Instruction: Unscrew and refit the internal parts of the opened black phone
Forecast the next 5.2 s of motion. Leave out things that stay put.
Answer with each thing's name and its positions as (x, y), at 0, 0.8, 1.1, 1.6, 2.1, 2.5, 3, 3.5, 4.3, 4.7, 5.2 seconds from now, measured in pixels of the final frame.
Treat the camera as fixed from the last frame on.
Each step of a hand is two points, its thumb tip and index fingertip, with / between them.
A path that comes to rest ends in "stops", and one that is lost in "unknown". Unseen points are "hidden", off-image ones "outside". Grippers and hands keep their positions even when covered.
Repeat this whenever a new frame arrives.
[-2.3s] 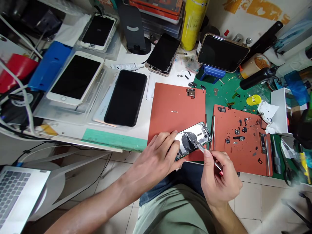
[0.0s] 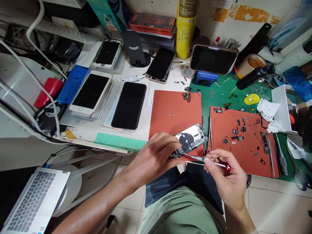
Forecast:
silver screwdriver with red cap: (209, 161) (200, 151) (201, 151) (201, 152) (199, 150) stops
left hand: (184, 162)/(183, 148) (178, 157)/(181, 146) (177, 157)/(180, 146) (175, 157)/(180, 143) (176, 157)/(181, 144) (179, 158)/(182, 145) (178, 157)/(183, 145) (179, 156)/(183, 145) (179, 156)/(186, 139) stops
right hand: (206, 160)/(210, 154) (197, 151)/(200, 148) (197, 149)/(200, 146) (196, 149)/(200, 146) (195, 150)/(195, 146) (195, 146)/(197, 142) (198, 145)/(197, 143) (198, 144)/(198, 141) (199, 147)/(198, 141) stops

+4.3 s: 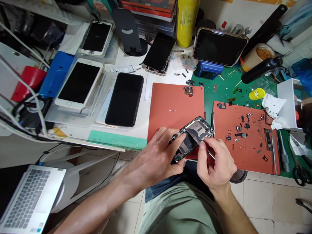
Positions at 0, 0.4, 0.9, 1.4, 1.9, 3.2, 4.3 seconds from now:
silver screwdriver with red cap: (206, 150) (204, 148) (204, 148) (204, 148) (202, 149) (215, 146) (211, 144)
right hand: (202, 145)/(202, 140) (201, 144)/(199, 142) (200, 144)/(200, 141) (198, 145)/(198, 143) (199, 147)/(195, 145) (208, 142)/(209, 140) (207, 145)/(205, 140)

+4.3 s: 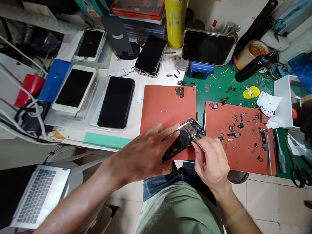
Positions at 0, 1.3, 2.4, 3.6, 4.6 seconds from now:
silver screwdriver with red cap: (200, 146) (201, 144) (206, 142) (204, 141) (280, 198)
left hand: (165, 157)/(183, 139) (169, 155)/(182, 144) (168, 155)/(184, 137) (168, 154)/(187, 137) (162, 152)/(182, 134)
right hand: (197, 146)/(193, 141) (196, 140)/(193, 139) (202, 140)/(200, 139) (200, 138)/(197, 135) (251, 186)/(262, 188)

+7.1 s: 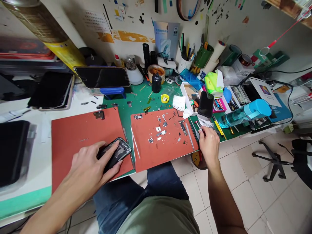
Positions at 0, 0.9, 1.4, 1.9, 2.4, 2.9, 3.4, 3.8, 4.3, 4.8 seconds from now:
opened black phone housing: (112, 155) (111, 156) (110, 157) (109, 158) (101, 163) stops
small black SIM tray: (185, 142) (185, 142) (185, 142) (185, 143) (166, 160) (168, 156) (170, 151) (171, 148) (162, 154) (157, 160)
right hand: (202, 130)/(199, 127) (193, 146)/(190, 149) (199, 145)/(195, 146) (189, 143)/(185, 145) (169, 159)/(168, 165) (180, 138)/(175, 141) (179, 138)/(176, 142) (171, 144)/(172, 145) (163, 152)/(167, 139) (155, 157)/(163, 144)

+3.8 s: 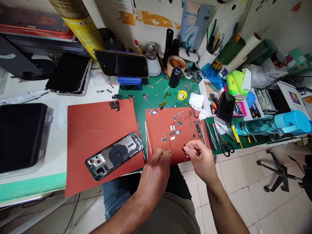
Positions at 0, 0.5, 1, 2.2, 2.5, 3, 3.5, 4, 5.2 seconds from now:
small black SIM tray: (185, 150) (177, 156) (174, 161) (175, 162) (177, 168) (180, 169) (181, 169) (180, 170) (186, 151)
left hand: (166, 155)/(171, 157) (174, 156)/(179, 159) (170, 161)/(175, 168) (172, 163)/(174, 169) (176, 168)/(176, 176) (178, 175)/(179, 180) (179, 175)/(179, 180) (178, 172)/(179, 181) (169, 161)/(171, 163)
right hand: (185, 146)/(185, 146) (179, 155)/(183, 140) (172, 160)/(178, 145) (182, 169)/(173, 164) (182, 185)/(177, 177) (187, 195)/(178, 177) (189, 182)/(178, 183) (183, 174)/(181, 181) (185, 151)/(186, 156)

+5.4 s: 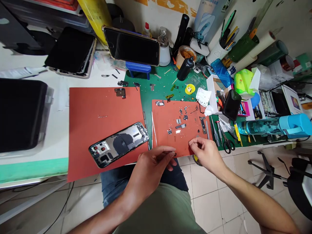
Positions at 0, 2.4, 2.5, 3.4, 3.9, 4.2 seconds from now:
small black SIM tray: (190, 144) hidden (173, 149) stops
glue tube: (14, 72) (14, 72) (20, 66) (138, 187) (183, 181) (186, 179)
left hand: (176, 152)/(177, 155) (4, 69)/outside (25, 68)/(15, 54) (116, 205)/(124, 197) (157, 199)/(171, 187) (170, 192)/(171, 187)

